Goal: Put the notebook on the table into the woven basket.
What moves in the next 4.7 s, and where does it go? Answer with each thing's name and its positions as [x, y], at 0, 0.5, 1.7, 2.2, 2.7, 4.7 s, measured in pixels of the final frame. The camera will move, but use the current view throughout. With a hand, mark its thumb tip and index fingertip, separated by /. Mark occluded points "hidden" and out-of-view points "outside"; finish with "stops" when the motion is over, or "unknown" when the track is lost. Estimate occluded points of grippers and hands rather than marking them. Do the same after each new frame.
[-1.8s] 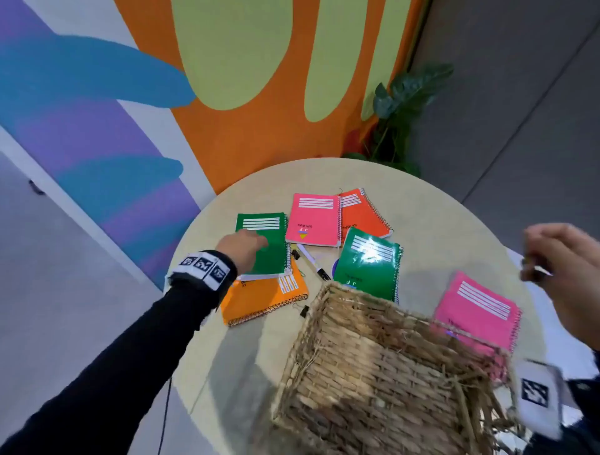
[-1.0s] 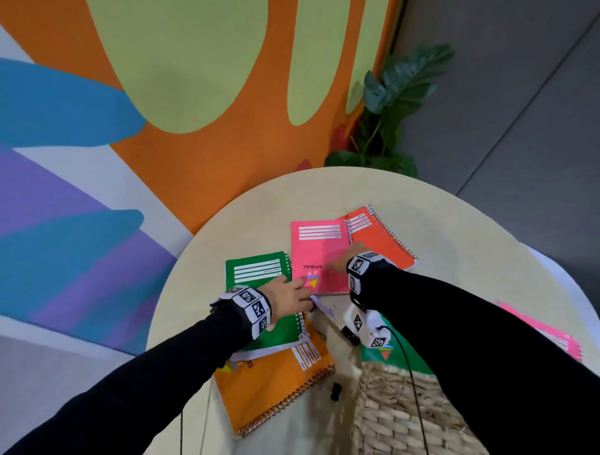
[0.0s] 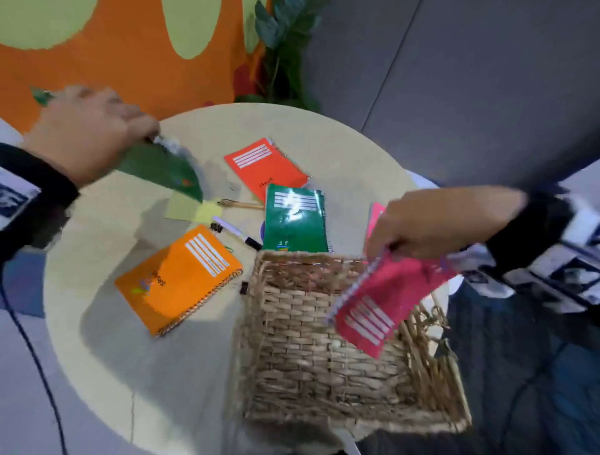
pink spiral notebook: [386, 298] [387, 360] [346, 291] stops
green spiral notebook: [150, 161] [220, 228] [379, 354] [325, 337] stops
red-orange spiral notebook: [266, 169] [266, 169] [266, 169] [266, 169] [262, 162] [407, 362]
orange spiral notebook: [179, 279] [179, 279] [179, 279] [181, 270] [181, 277] [331, 325]
left hand: [120, 141]/[141, 133] [184, 198]/[171, 190] [195, 285]/[204, 279] [219, 294]/[196, 260] [188, 299]/[195, 259] [334, 343]/[357, 332]
right hand: [389, 257]/[375, 267] [344, 329]/[347, 325] [393, 349]/[387, 339] [360, 259]/[371, 250] [285, 165]/[294, 162] [360, 290]/[349, 279]

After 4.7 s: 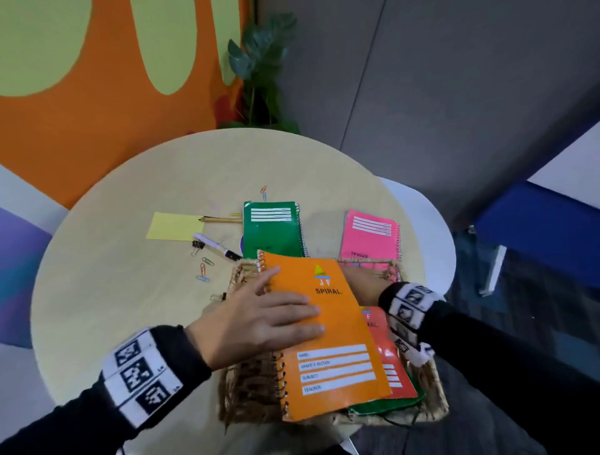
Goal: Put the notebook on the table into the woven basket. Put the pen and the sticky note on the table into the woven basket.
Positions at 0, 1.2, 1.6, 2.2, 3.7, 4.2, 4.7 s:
red-orange spiral notebook: [386, 356] [348, 296] [348, 296] hidden hidden hidden hidden
orange spiral notebook: [321, 333] [367, 388] stops
pink spiral notebook: [369, 240] [369, 240] [364, 242] [365, 196] [323, 333] stops
green spiral notebook: [273, 230] [276, 245] [275, 249] [270, 244] [354, 306] [365, 349] [372, 338]
white marker pen with black cap: [217, 247] [217, 247] [217, 247] [217, 247] [217, 247] [217, 247] [228, 255]
left hand: [297, 333]/[318, 321] [276, 214]/[296, 213] [277, 237]/[308, 231] [294, 214]/[291, 216] [329, 297]/[338, 288] [331, 323]/[313, 334] [215, 249]/[228, 242]
right hand: [333, 289]/[323, 280] [373, 221]/[378, 224] [365, 239]/[371, 241] [393, 191]/[394, 177] [417, 262]/[408, 254] [410, 280]/[398, 279] [286, 198]/[279, 200]

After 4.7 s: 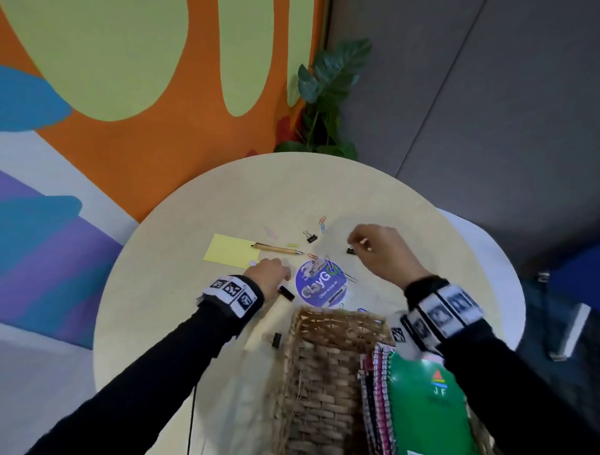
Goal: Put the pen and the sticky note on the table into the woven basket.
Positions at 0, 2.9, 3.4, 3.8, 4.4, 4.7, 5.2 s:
white marker pen with black cap: [283, 291] [334, 386] stops
yellow sticky note pad: [232, 250] [232, 250] [256, 296] [258, 301] [226, 279] [238, 298] [309, 356]
black binder clip: [258, 280] [258, 280] hidden hidden hidden [307, 270] [313, 356]
left hand: [273, 286]/[286, 278] [358, 344]/[349, 348] [245, 301]/[261, 276] [248, 300]/[260, 273] [210, 275]/[210, 273] [225, 284]/[226, 282] [317, 339]/[306, 330]
right hand: [359, 246]/[351, 247] [403, 352]/[404, 364] [303, 236]/[302, 244] [265, 250]/[267, 253] [258, 250]/[260, 254] [303, 277]/[294, 283] [312, 431]/[314, 431]

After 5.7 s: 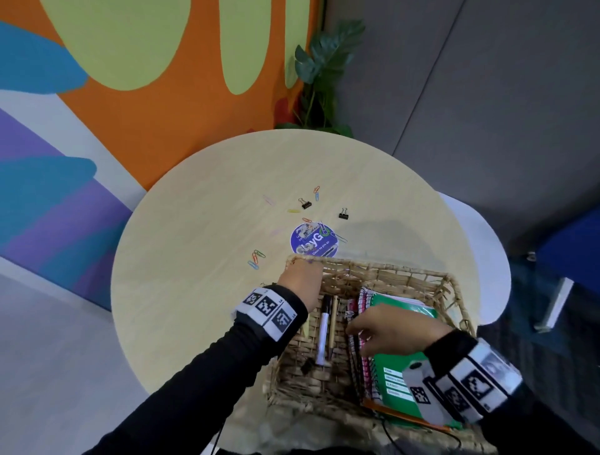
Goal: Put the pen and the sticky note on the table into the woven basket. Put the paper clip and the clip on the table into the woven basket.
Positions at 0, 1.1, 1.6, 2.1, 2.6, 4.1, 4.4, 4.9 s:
yellow sticky note pad: [306, 325] [294, 317] stops
black binder clip: [343, 215] [342, 215] [339, 240] [333, 277] hidden hidden hidden hidden
black binder clip: [306, 205] [306, 205] [308, 198] [310, 190] [305, 261] hidden hidden hidden
black binder clip: [273, 288] [273, 288] [273, 288] [273, 288] [273, 288] [273, 288] [275, 285] [245, 257]
pink paper clip: [276, 232] [276, 232] [276, 232] [276, 232] [276, 232] [276, 232] [276, 232] [284, 220]
left hand: [303, 283]/[314, 273] [291, 199]/[296, 196] [312, 205]/[310, 201] [308, 192]/[312, 192] [310, 270]/[317, 268] [265, 285]/[270, 274] [271, 289]/[276, 283] [253, 260]/[250, 252]
right hand: [358, 353]/[357, 342] [338, 207]/[345, 209] [343, 206]/[350, 201] [328, 269]/[325, 255] [304, 361]/[315, 349] [337, 221]/[335, 219] [278, 198]/[279, 198] [275, 232]/[280, 229]

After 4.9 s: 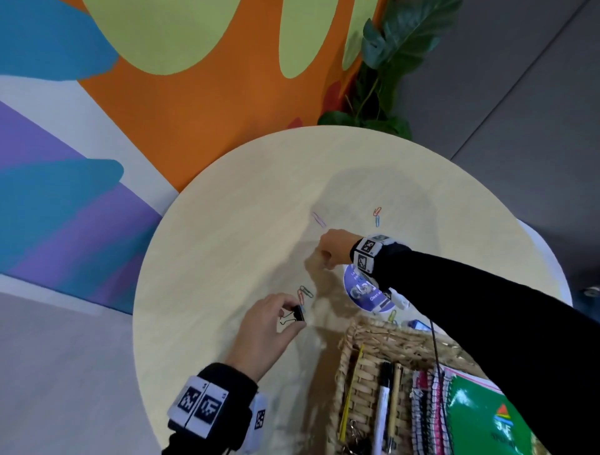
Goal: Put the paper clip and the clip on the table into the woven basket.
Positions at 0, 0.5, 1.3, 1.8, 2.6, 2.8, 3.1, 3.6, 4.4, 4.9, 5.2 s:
black binder clip: [297, 313] [378, 382] hidden hidden hidden hidden hidden hidden hidden hidden hidden
pink paper clip: [348, 261] [370, 254] [404, 375] hidden hidden hidden [362, 373] [362, 373] hidden hidden hidden
pink paper clip: [319, 219] [319, 219] [319, 219] [319, 219] [319, 218] [320, 221] [323, 225] [331, 213] hidden hidden hidden
yellow paper clip: [351, 239] [351, 239] [351, 239] [351, 239] hidden hidden hidden [402, 316] hidden hidden hidden
left hand: [308, 320]/[305, 307] [392, 394]/[384, 369] outside [290, 322]/[289, 318] [313, 213]/[317, 207] [316, 215]/[319, 210] [321, 223]/[321, 221] [332, 217]/[333, 217] [401, 371]/[394, 367] [417, 370]/[413, 384] [360, 272]/[361, 272]
right hand: [328, 266]/[333, 262] [374, 251]/[374, 255] [414, 378]/[416, 389] [369, 371]/[369, 363] [348, 227]/[349, 231] [348, 230]/[349, 236] [359, 222]/[357, 228] [390, 349]/[385, 348] [468, 380]/[466, 376] [505, 404]/[500, 401] [478, 292]/[469, 288]

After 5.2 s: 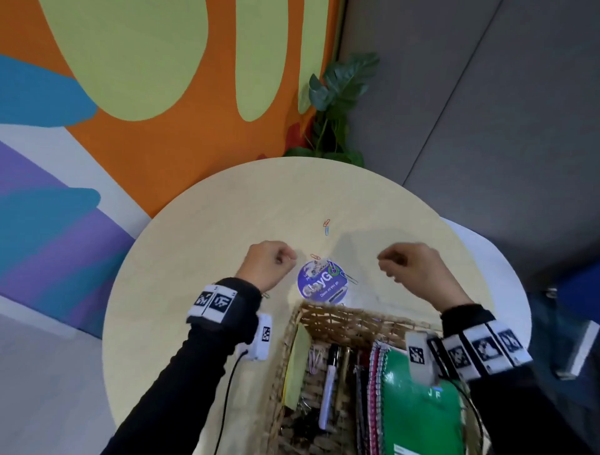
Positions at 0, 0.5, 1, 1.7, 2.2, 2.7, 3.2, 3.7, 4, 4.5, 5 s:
red paper clip: [258, 298] [258, 298] [258, 298] [258, 298] [258, 298] [258, 298] [258, 298] [258, 297] [259, 299] [280, 261] hidden
left hand: [294, 261]/[297, 262] [247, 294]/[251, 290] [263, 289]/[265, 290] [264, 284]/[267, 279] [322, 341]/[324, 344] [334, 357]/[326, 363] [257, 264]/[259, 264] [251, 293]/[257, 290] [251, 297]/[259, 297] [275, 264]/[276, 264] [309, 339]/[312, 337]
right hand: [383, 266]/[378, 265] [312, 249]/[315, 248] [310, 242]/[314, 244] [323, 358]/[320, 366] [344, 328]/[347, 338] [388, 344]/[387, 348] [354, 243]/[353, 247] [329, 259]/[338, 253] [329, 261]/[338, 259] [327, 333]/[326, 334] [328, 349]/[335, 352]

